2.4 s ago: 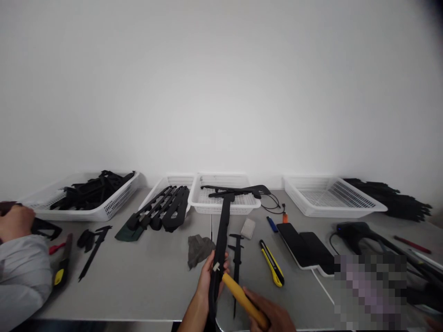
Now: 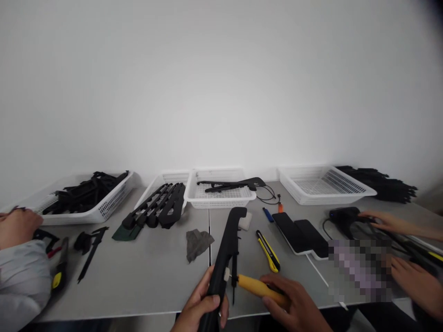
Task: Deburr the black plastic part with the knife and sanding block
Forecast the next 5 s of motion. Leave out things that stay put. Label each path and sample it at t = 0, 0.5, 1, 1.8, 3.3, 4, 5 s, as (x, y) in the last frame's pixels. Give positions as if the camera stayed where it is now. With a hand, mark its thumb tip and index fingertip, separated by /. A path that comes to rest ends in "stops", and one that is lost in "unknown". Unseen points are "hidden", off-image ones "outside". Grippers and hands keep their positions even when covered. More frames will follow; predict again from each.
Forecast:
long black plastic part: (221, 270) (225, 271) (225, 271) (226, 273) (226, 274) (228, 278) (227, 280)
yellow rotary tool: (261, 290) (265, 282) (263, 292) (267, 310) (267, 304) (268, 318) (268, 325)
left hand: (218, 295)/(225, 263) (219, 290)/(227, 269) (219, 287)/(229, 269) (225, 287)/(229, 271) (222, 292)/(229, 274) (226, 293)/(229, 273) (227, 297)/(231, 275)
right hand: (263, 297)/(260, 282) (267, 291)/(265, 276) (266, 303)/(261, 286) (272, 321)/(266, 300) (271, 314)/(265, 296) (273, 331)/(264, 301) outside/(263, 306)

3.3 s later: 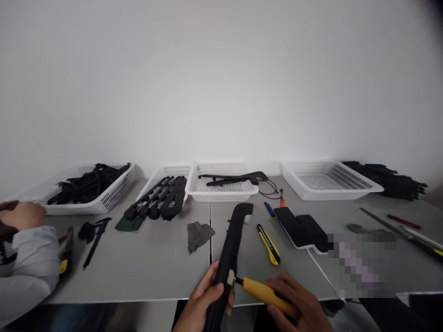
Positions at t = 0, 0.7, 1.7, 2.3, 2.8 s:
long black plastic part: (226, 266) (228, 269) (227, 271) (224, 270) (209, 263)
yellow rotary tool: (267, 295) (268, 308) (267, 315) (271, 310) (260, 260)
left hand: (222, 283)/(229, 266) (227, 284)/(230, 265) (227, 288)/(231, 266) (225, 282)/(230, 267) (206, 266)/(216, 260)
right hand: (270, 304)/(265, 288) (272, 320)/(264, 293) (271, 327)/(262, 297) (275, 323)/(268, 295) (266, 270)/(263, 260)

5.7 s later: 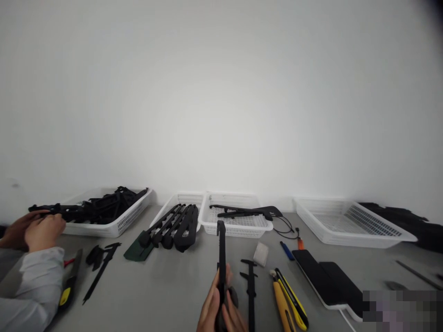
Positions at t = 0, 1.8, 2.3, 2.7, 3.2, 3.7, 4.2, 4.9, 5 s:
long black plastic part: (222, 281) hidden (151, 328) (188, 326) (238, 324) (241, 326) (245, 328) outside outside
black caliper: (251, 293) (257, 294) (253, 288) (261, 268) (257, 330) (258, 328) (260, 329) outside outside

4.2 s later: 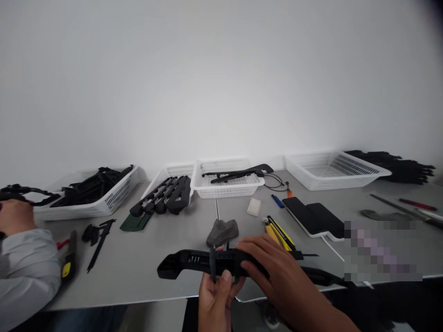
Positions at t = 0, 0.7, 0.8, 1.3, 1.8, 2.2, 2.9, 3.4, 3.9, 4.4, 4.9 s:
long black plastic part: (239, 263) (240, 266) (240, 266) (241, 269) (240, 276) (240, 278) (239, 277) (238, 279) (238, 279) (239, 278) (222, 266)
black caliper: (249, 257) (251, 260) (251, 260) (252, 263) (254, 262) (256, 261) (256, 270) (254, 269) (254, 270) (259, 266) (293, 269)
left hand: (223, 267)/(218, 250) (224, 271)/(217, 251) (224, 271)/(217, 252) (222, 273)/(216, 254) (221, 277)/(218, 260) (222, 279)/(221, 263) (222, 280)/(220, 260) (223, 280)/(220, 261) (222, 279)/(220, 259) (225, 279)/(224, 261) (188, 262)/(190, 250)
right hand: (245, 261)/(234, 251) (247, 265)/(236, 254) (248, 265)/(237, 253) (263, 272)/(236, 251) (267, 272)/(248, 253) (272, 270)/(254, 250) (266, 272)/(270, 272) (265, 274)/(270, 272) (264, 277)/(270, 274) (272, 271)/(278, 268) (307, 278)/(312, 273)

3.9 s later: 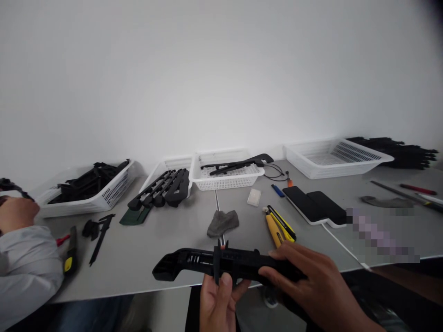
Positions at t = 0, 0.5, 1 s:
long black plastic part: (239, 268) (239, 268) (222, 257)
black caliper: (255, 259) (260, 256) (294, 257)
left hand: (222, 269)/(220, 250) (226, 270)/(224, 252) (188, 254)/(190, 242)
right hand: (265, 266)/(271, 262) (273, 260)/(279, 256) (309, 265)/(313, 260)

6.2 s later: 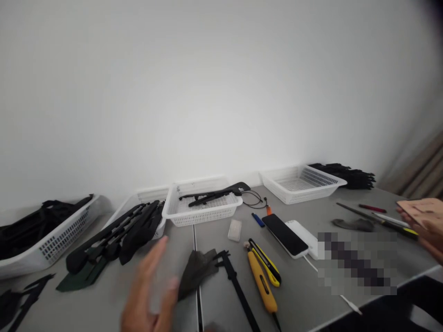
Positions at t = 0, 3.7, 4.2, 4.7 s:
grey sanding cloth: (197, 271) (182, 300) (180, 301) (176, 298)
left hand: (170, 287)/(170, 256) (187, 319)/(185, 286) (176, 324)/(166, 295) (189, 314)/(185, 281)

